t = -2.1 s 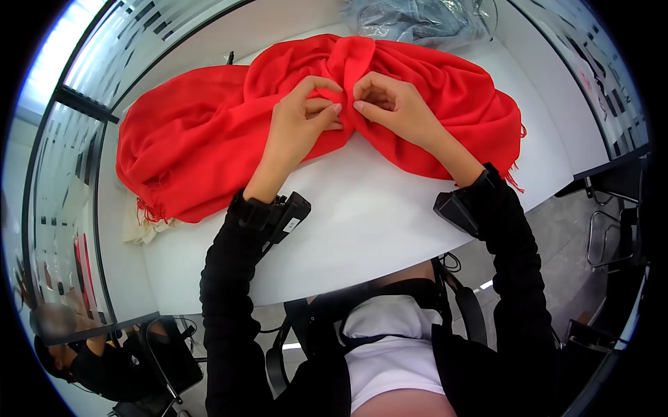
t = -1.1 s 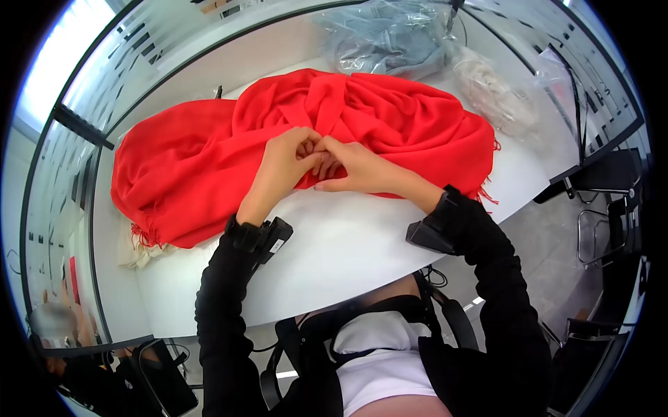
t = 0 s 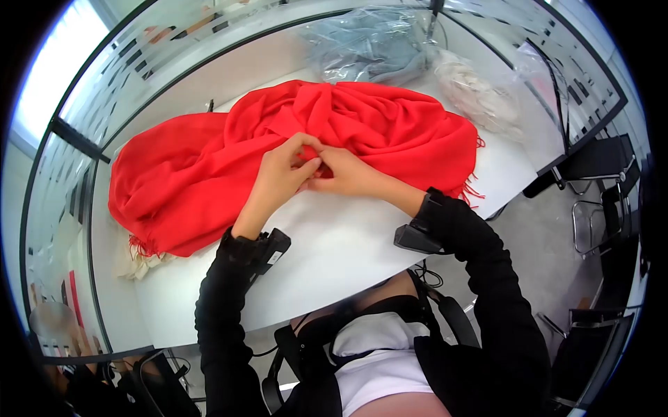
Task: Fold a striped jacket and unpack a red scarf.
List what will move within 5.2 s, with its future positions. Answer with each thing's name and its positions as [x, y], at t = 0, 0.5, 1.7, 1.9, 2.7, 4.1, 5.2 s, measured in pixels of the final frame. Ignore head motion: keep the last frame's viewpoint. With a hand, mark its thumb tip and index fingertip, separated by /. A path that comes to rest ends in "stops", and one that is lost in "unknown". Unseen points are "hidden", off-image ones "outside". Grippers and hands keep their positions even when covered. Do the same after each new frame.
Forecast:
red fringed scarf: [294, 125] [301, 143] [272, 143] [279, 151] hidden [244, 165] [238, 168]
left hand: [315, 160]/[317, 150] [293, 160]/[303, 122] [191, 117]/[193, 103] [209, 132]/[211, 110] unknown
right hand: [306, 185]/[310, 171] [322, 148]/[320, 147] [368, 97]/[351, 88] [382, 96]/[368, 87] unknown

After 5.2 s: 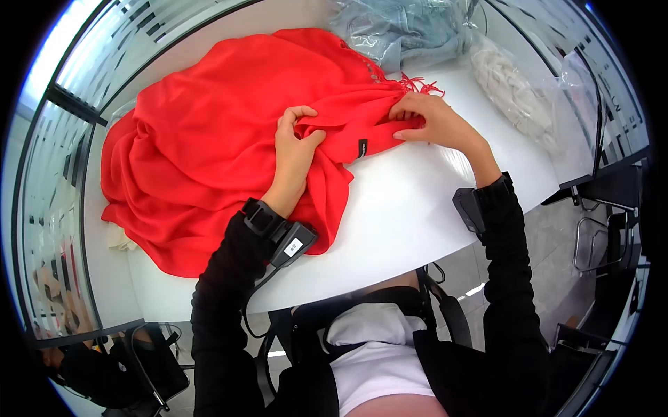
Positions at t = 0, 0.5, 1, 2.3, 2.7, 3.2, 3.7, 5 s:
red fringed scarf: [242, 136] [247, 136] [246, 138] [250, 137] [251, 138] [253, 139] stops
left hand: [320, 132]/[314, 115] [326, 141]/[340, 126] [328, 140]/[339, 132] [358, 121]/[354, 118] [363, 123]/[360, 121] [365, 127]/[365, 123] [369, 137]/[365, 134] [367, 132]/[364, 131]
right hand: [402, 136]/[401, 121] [408, 126]/[409, 117] [411, 116]/[410, 113] [393, 120]/[396, 113] [382, 131]/[388, 123] [380, 131]/[387, 122] [384, 137]/[389, 123] [384, 140]/[385, 129]

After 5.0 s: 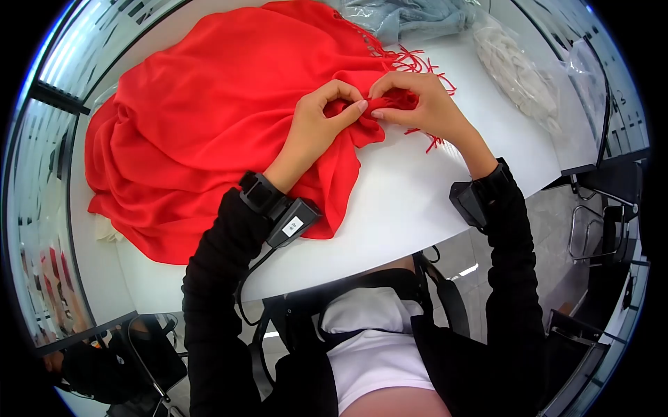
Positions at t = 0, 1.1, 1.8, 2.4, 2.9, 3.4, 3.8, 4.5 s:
red fringed scarf: [240, 119] [241, 117] [241, 118] [239, 118] [242, 113] [268, 104] stops
left hand: [363, 106]/[360, 104] [360, 106]/[356, 103] [358, 109]/[352, 106] [363, 110]/[355, 98] [327, 117]/[336, 86] [255, 118]/[289, 82] [221, 116]/[242, 79] [126, 131]/[133, 102]
right hand: [381, 115]/[382, 102] [387, 108]/[393, 99] [386, 110]/[396, 102] [383, 114]/[381, 103] [430, 53]/[430, 50] [445, 45]/[443, 42] [474, 40]/[472, 36] [491, 44]/[491, 41]

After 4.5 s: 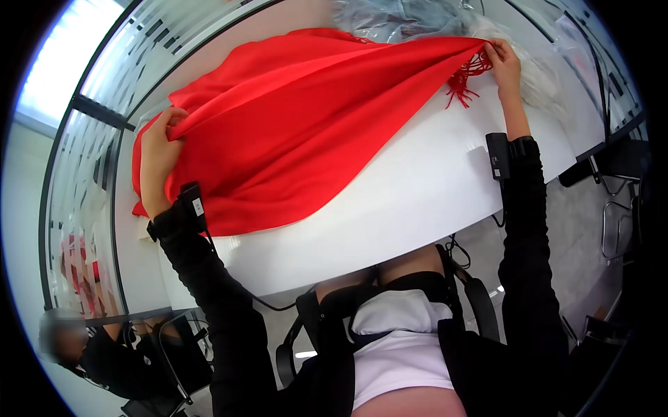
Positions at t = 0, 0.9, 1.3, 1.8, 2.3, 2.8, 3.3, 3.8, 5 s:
red fringed scarf: [297, 120] [272, 135] [275, 131] [271, 127] [260, 125] [251, 129] [238, 135] [217, 54] [270, 88]
left hand: [175, 140]/[181, 116] [140, 200]/[136, 183] [157, 201]/[152, 176] [102, 194]/[97, 190] [94, 214]/[89, 209] [118, 187]/[116, 175] [96, 224]/[95, 211] [28, 182]/[30, 170] unknown
right hand: [486, 43]/[485, 40] [502, 43]/[503, 40] [498, 43]/[498, 40] [501, 43]/[501, 42] [512, 43]/[512, 42] outside unknown

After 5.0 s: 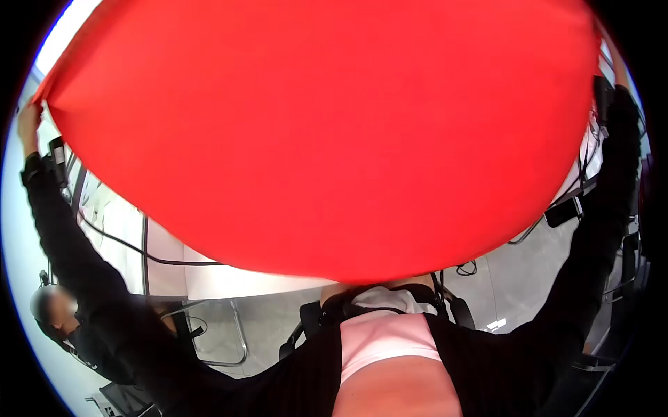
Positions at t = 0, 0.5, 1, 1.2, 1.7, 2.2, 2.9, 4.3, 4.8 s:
red fringed scarf: [334, 130] [359, 205] [358, 198] [353, 196] [360, 199] [361, 199] [358, 197] [359, 192] [364, 192]

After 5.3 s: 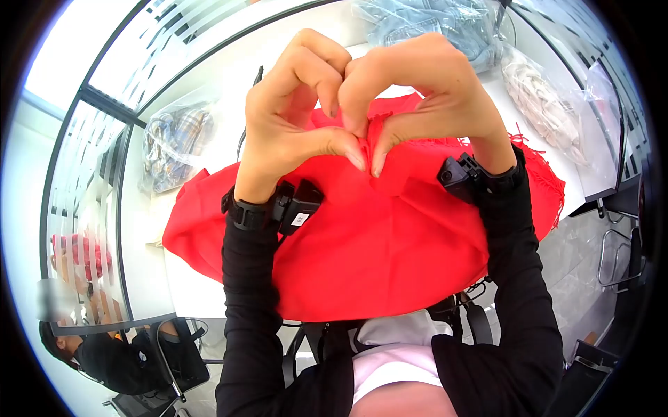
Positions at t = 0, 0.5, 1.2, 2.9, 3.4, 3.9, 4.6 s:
red fringed scarf: [371, 229] [371, 222] [383, 206] hidden [171, 44] [364, 158] [348, 137]
left hand: [370, 165]/[345, 104] [365, 103]/[338, 56] [334, 122]/[352, 105] unknown
right hand: [368, 163]/[366, 132] [356, 113]/[356, 94] [395, 29]/[400, 18] unknown

